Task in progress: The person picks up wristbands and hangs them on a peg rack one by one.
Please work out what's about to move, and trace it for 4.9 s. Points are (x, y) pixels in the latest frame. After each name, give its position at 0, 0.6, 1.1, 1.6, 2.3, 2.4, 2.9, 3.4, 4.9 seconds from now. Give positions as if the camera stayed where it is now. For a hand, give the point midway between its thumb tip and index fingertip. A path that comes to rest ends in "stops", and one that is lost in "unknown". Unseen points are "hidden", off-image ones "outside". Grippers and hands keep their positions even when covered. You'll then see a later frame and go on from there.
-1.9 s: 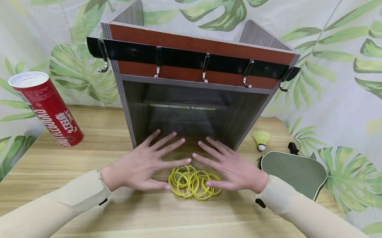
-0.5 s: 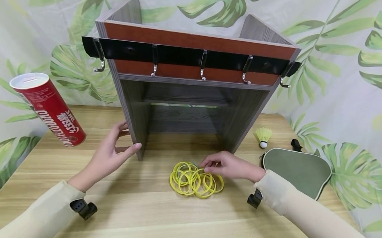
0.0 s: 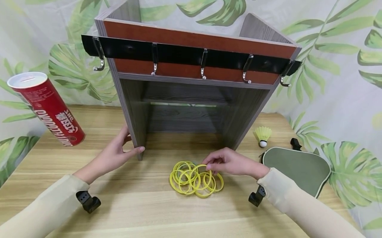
yellow wristband: (201, 178) (181, 167) (148, 140) (107, 98) (104, 86) stops
right hand: (198, 167) (184, 158) (159, 136) (126, 105) (120, 102) (120, 103) (134, 111) (164, 144) (187, 170)

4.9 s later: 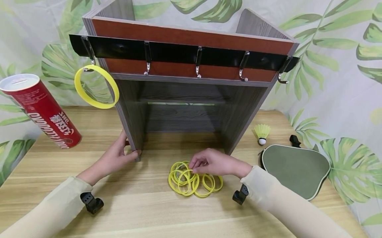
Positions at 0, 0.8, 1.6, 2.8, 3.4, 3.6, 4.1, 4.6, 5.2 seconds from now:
yellow wristband: (184, 180) (180, 173) (156, 124) (153, 89) (148, 88) stops
right hand: (185, 171) (182, 165) (166, 126) (160, 106) (164, 129) (170, 149) (178, 175) (179, 178) (181, 177)

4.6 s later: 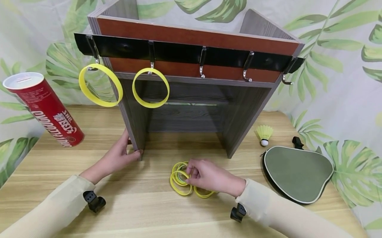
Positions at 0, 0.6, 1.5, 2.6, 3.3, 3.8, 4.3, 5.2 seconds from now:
yellow wristband: (181, 183) (181, 186) (190, 125) (203, 89) (197, 89) stops
right hand: (181, 178) (182, 177) (197, 122) (208, 100) (204, 108) (201, 137) (204, 165) (204, 176)

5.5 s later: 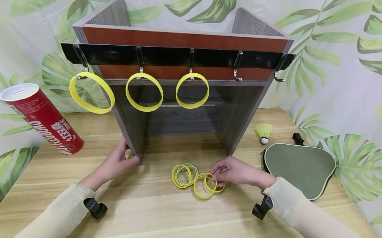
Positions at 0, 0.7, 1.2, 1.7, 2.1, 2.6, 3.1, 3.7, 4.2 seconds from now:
yellow wristband: (205, 186) (207, 165) (220, 136) (232, 108) (236, 92) stops
right hand: (204, 177) (209, 160) (224, 134) (238, 109) (240, 98) (236, 97) (233, 104) (215, 131) (207, 159)

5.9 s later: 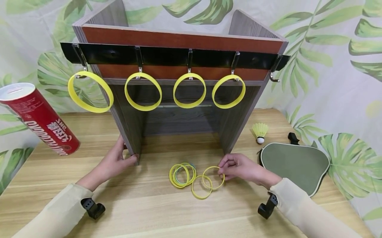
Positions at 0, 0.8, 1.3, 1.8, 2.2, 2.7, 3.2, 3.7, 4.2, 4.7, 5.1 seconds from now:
yellow wristband: (214, 178) (233, 151) (257, 119) (270, 94) (266, 92) stops
right hand: (213, 170) (236, 144) (266, 112) (281, 93) (272, 96) (259, 106) (223, 133) (191, 158) (182, 168) (178, 170) (177, 170)

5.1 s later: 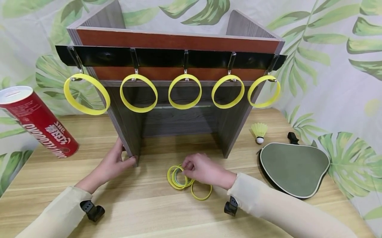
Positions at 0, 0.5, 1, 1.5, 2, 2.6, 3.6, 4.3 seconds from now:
yellow wristband: (178, 177) (177, 180) (165, 180) (135, 176) (85, 148) (76, 94) (83, 93) (81, 95)
left hand: (129, 142) (130, 142) (129, 142) (130, 143) (135, 148) (131, 144) stops
right hand: (176, 171) (178, 172) (168, 171) (143, 166) (107, 138) (101, 102) (102, 111) (114, 125)

